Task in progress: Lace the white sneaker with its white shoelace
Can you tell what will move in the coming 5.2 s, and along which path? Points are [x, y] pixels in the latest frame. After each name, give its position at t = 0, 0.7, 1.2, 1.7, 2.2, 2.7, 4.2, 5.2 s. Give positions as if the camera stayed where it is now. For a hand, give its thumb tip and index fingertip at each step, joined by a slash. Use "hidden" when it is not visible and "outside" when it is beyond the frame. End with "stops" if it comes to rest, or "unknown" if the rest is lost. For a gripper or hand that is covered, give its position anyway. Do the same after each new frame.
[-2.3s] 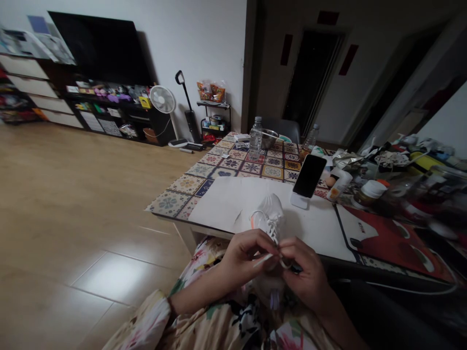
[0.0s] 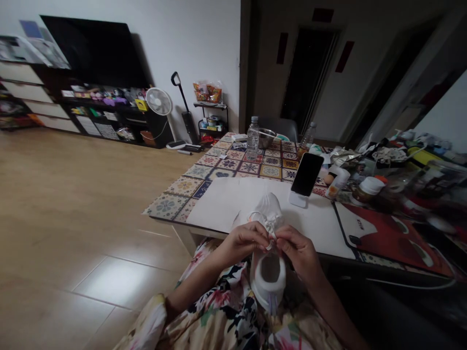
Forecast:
white shoelace: [272, 238] [274, 240] [273, 239] [272, 231] [268, 237] [270, 240] [268, 243] [278, 263]
left hand: [270, 249]/[268, 254] [275, 249]/[268, 249] [273, 244]/[272, 243] [273, 242]/[272, 242] [273, 228]/[267, 223] [266, 225]/[265, 219] [236, 261]/[231, 263] [281, 267]/[282, 267]
right hand: [276, 240]/[273, 244] [279, 237]/[280, 240] [274, 247]/[273, 246] [278, 247]/[267, 246] [270, 262]/[269, 271] [273, 259]/[271, 259] [280, 255]/[279, 245] [290, 267]/[281, 270]

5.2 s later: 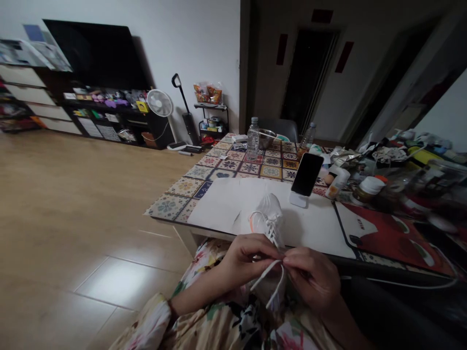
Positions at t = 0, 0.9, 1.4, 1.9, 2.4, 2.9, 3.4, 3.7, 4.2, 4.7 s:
white shoelace: [278, 262] [279, 258] [267, 236] [273, 246] [270, 242] [269, 242] [274, 240] [274, 240] [273, 238] [271, 232]
left hand: [281, 267]/[282, 267] [282, 275]/[280, 276] [274, 263]/[279, 260] [246, 225]/[252, 233] [252, 233]/[254, 239] [247, 248]/[245, 247] [276, 251]/[273, 250] [277, 246]/[272, 239] [277, 249]/[268, 246] [275, 244]/[271, 243]
right hand: [290, 267]/[281, 270] [293, 259]/[290, 258] [279, 259]/[274, 262] [309, 249]/[312, 253] [291, 240]/[295, 256] [290, 256]/[295, 262] [276, 241]/[273, 245] [275, 248]/[270, 243] [281, 240]/[282, 232] [279, 245]/[274, 241]

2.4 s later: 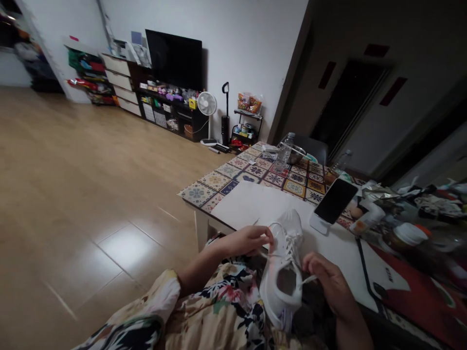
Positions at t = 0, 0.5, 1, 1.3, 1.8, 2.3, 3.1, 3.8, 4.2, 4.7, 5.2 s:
white shoelace: [289, 257] [289, 256] [295, 255] [295, 255] [294, 252] [293, 246] [293, 255] [291, 257] [292, 251] [289, 258] [292, 266]
left hand: [274, 241]/[272, 248] [268, 253]/[263, 252] [297, 266]/[292, 265] [300, 262]/[292, 254] [300, 265]/[287, 259] [298, 259]/[290, 257] [297, 258]/[285, 258] [294, 248]/[282, 249] [294, 244]/[283, 246] [286, 247]/[278, 260] [287, 265]/[286, 263]
right hand: [312, 262]/[311, 280] [308, 277]/[310, 287] [296, 257]/[291, 260] [294, 264]/[290, 257] [301, 258]/[303, 250] [298, 262]/[294, 256] [299, 261]/[300, 261] [290, 275]/[289, 283] [287, 288]/[284, 289] [292, 263]/[285, 263] [338, 330]/[318, 325]

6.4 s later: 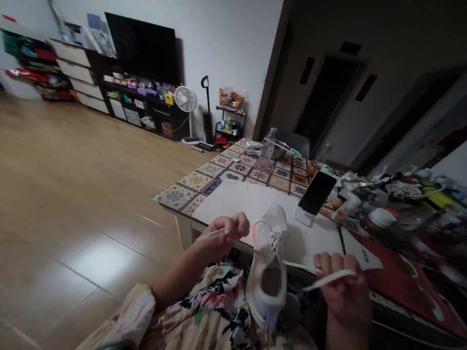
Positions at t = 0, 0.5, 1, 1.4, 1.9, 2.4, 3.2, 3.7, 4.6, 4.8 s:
white shoelace: [279, 257] [277, 256] [283, 265] [284, 262] [280, 259] [274, 255] [273, 255] [275, 251] stops
left hand: [228, 240]/[225, 245] [258, 266]/[253, 268] [288, 278]/[279, 277] [287, 275]/[282, 277] [286, 268]/[275, 268] [235, 209]/[234, 211] [251, 261]/[245, 260] [273, 256]/[266, 258] [283, 261]/[272, 261] [281, 260]/[272, 258]
right hand: [360, 278]/[347, 289] [340, 260]/[336, 270] [290, 278]/[285, 279] [292, 269]/[295, 263] [285, 274]/[283, 270] [348, 259]/[342, 269] [292, 274]/[293, 283] [295, 263]/[288, 269] [285, 253]/[283, 257] [280, 256]/[279, 248]

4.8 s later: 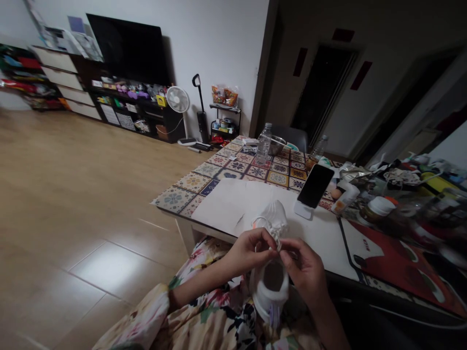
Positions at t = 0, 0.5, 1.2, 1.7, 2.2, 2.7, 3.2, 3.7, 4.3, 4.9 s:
white shoelace: [278, 247] [278, 250] [272, 246] [274, 251] [277, 262] [272, 264] [277, 251] [283, 265] [279, 260] [277, 249]
left hand: [281, 256]/[272, 255] [279, 252]/[276, 252] [272, 234]/[264, 239] [272, 257]/[268, 251] [271, 263]/[272, 259] [258, 259]/[254, 264] [262, 274]/[264, 269] [287, 277]/[280, 278] [280, 266]/[274, 269] [238, 209]/[234, 212]
right hand: [281, 252]/[279, 244] [276, 256]/[277, 254] [270, 278]/[271, 284] [276, 258]/[276, 261] [300, 267]/[293, 278] [281, 272]/[280, 276] [329, 262]/[327, 267] [290, 268]/[287, 277] [280, 270]/[280, 270] [343, 244]/[336, 255]

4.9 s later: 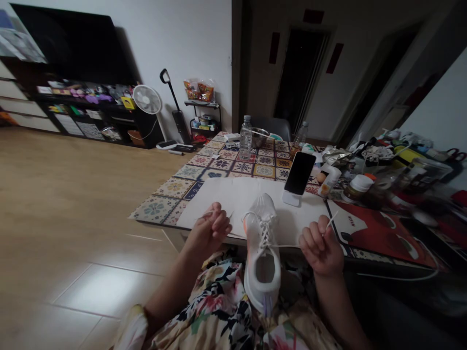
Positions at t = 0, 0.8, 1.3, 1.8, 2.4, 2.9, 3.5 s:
left hand: [221, 210]/[218, 213] [242, 252]/[236, 255] [258, 246]/[252, 252] [270, 252]/[266, 245] [269, 249]/[259, 247] [267, 244]/[265, 245] [267, 243]/[266, 244]
right hand: [328, 226]/[322, 238] [286, 258]/[287, 262] [280, 249]/[275, 255] [266, 251]/[266, 250] [271, 248]/[269, 236] [266, 249]/[268, 248] [268, 249]/[260, 252]

